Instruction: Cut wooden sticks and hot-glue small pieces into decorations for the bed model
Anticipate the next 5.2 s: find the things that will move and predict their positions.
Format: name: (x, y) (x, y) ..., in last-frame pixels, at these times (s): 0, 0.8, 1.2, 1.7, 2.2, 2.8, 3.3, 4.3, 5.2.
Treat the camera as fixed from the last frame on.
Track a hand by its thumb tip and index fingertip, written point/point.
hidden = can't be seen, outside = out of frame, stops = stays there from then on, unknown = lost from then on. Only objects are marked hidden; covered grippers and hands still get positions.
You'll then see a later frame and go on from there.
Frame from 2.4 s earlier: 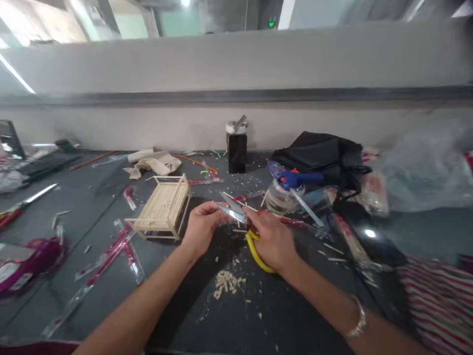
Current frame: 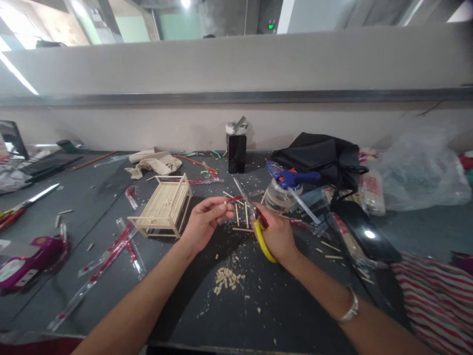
scissors with yellow and red handles: (255, 219) (248, 226) (249, 228) (249, 227) (250, 226) (256, 219) (254, 220) (251, 224) (251, 226)
short wooden stick piece: (228, 207) (228, 217) (228, 218) (228, 213) (227, 212) (227, 248) hidden hidden hidden
short wooden stick piece: hidden hidden hidden hidden hidden hidden (222, 255) (231, 209) (230, 212)
left hand: (227, 206)/(226, 201) (229, 211)/(226, 207) (229, 213)/(226, 209) (229, 211)/(227, 210) (227, 207)/(225, 209) (229, 251)/(233, 254) (220, 253)/(226, 264) (233, 205)/(231, 201) (232, 207)/(226, 203)
right hand: (258, 217)/(251, 205) (253, 225)/(241, 208) (251, 226)/(240, 209) (250, 230)/(239, 213) (251, 226)/(240, 211) (255, 218)/(250, 204) (255, 219)/(248, 205) (254, 223)/(243, 204) (255, 228)/(241, 206)

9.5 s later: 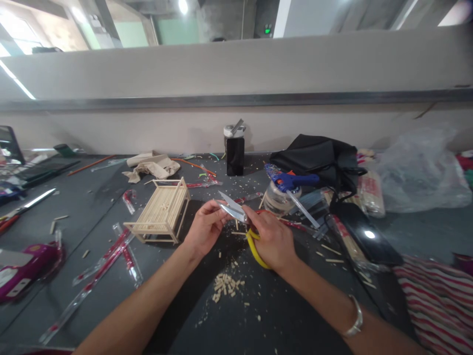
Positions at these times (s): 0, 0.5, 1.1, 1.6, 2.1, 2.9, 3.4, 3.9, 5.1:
short wooden stick piece: (226, 213) (226, 214) (226, 215) (226, 215) (226, 215) (226, 208) (228, 257) hidden hidden
left hand: (230, 212)/(222, 207) (230, 212)/(225, 206) (229, 212)/(224, 207) (230, 212)/(224, 207) (230, 212)/(223, 209) (227, 208)/(224, 204) (224, 258)/(233, 260) (228, 283)/(236, 285) (241, 303)/(239, 260)

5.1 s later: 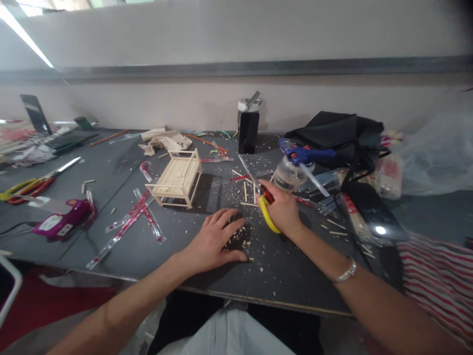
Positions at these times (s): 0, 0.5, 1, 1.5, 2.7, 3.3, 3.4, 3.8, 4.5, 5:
scissors with yellow and red handles: (262, 197) (277, 207) (319, 238) (320, 242) stops
pile of small cut wooden pieces: (235, 240) (216, 236) (220, 240) (203, 240) hidden (181, 229) (182, 230) (185, 228) hidden hidden
left hand: (246, 256)/(245, 224) (202, 229)/(211, 228) (225, 247)/(230, 242) (201, 239)/(208, 241) (197, 251)/(202, 236) (173, 238)/(179, 236) (179, 239)/(184, 232) (185, 234)/(191, 228) (181, 224)/(187, 226) (191, 225)/(198, 226)
right hand: (260, 195)/(256, 182) (273, 207)/(273, 195) (319, 244)/(315, 225) (249, 233)/(244, 223) (233, 236)/(228, 241) (198, 225)/(191, 224) (205, 227)/(199, 226) (209, 230)/(206, 233) (198, 217)/(190, 219) (230, 235)/(226, 240)

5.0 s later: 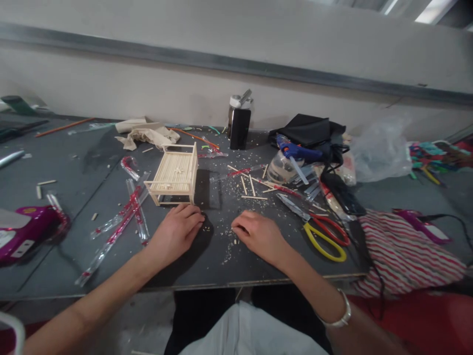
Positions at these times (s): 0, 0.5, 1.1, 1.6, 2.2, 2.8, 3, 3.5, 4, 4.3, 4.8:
left hand: (200, 222)/(206, 222) (186, 218)/(190, 220) (191, 217)/(191, 219) (193, 225)/(193, 220) (194, 228)/(191, 218) (193, 242)/(191, 215) (183, 227)/(189, 216) (180, 228)/(190, 217) (181, 232)/(190, 221) (192, 227)/(198, 219) (192, 232)/(188, 212)
right hand: (239, 228)/(236, 233) (236, 242)/(233, 248) (217, 224)/(211, 227) (252, 228)/(248, 233) (233, 246)/(238, 213) (215, 249)/(220, 205) (194, 291)/(195, 230) (242, 216)/(237, 196) (238, 185)/(237, 189) (228, 206)/(229, 209) (244, 224)/(242, 230)

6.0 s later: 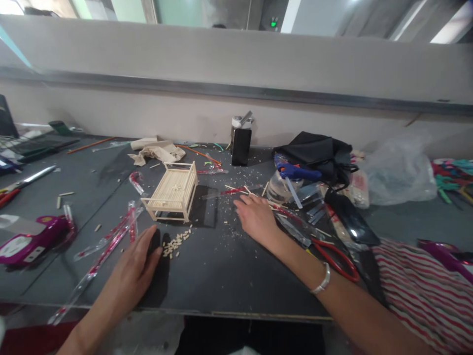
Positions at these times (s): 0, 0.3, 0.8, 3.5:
pile of small cut wooden pieces: (176, 243) (180, 240) (194, 239) (264, 232)
left hand: (159, 252)/(158, 228) (178, 253)/(176, 231) (199, 250)/(200, 227) (283, 294)/(275, 230)
right hand: (237, 211)/(230, 207) (200, 236)/(192, 219) (229, 221)/(219, 213) outside/(266, 269)

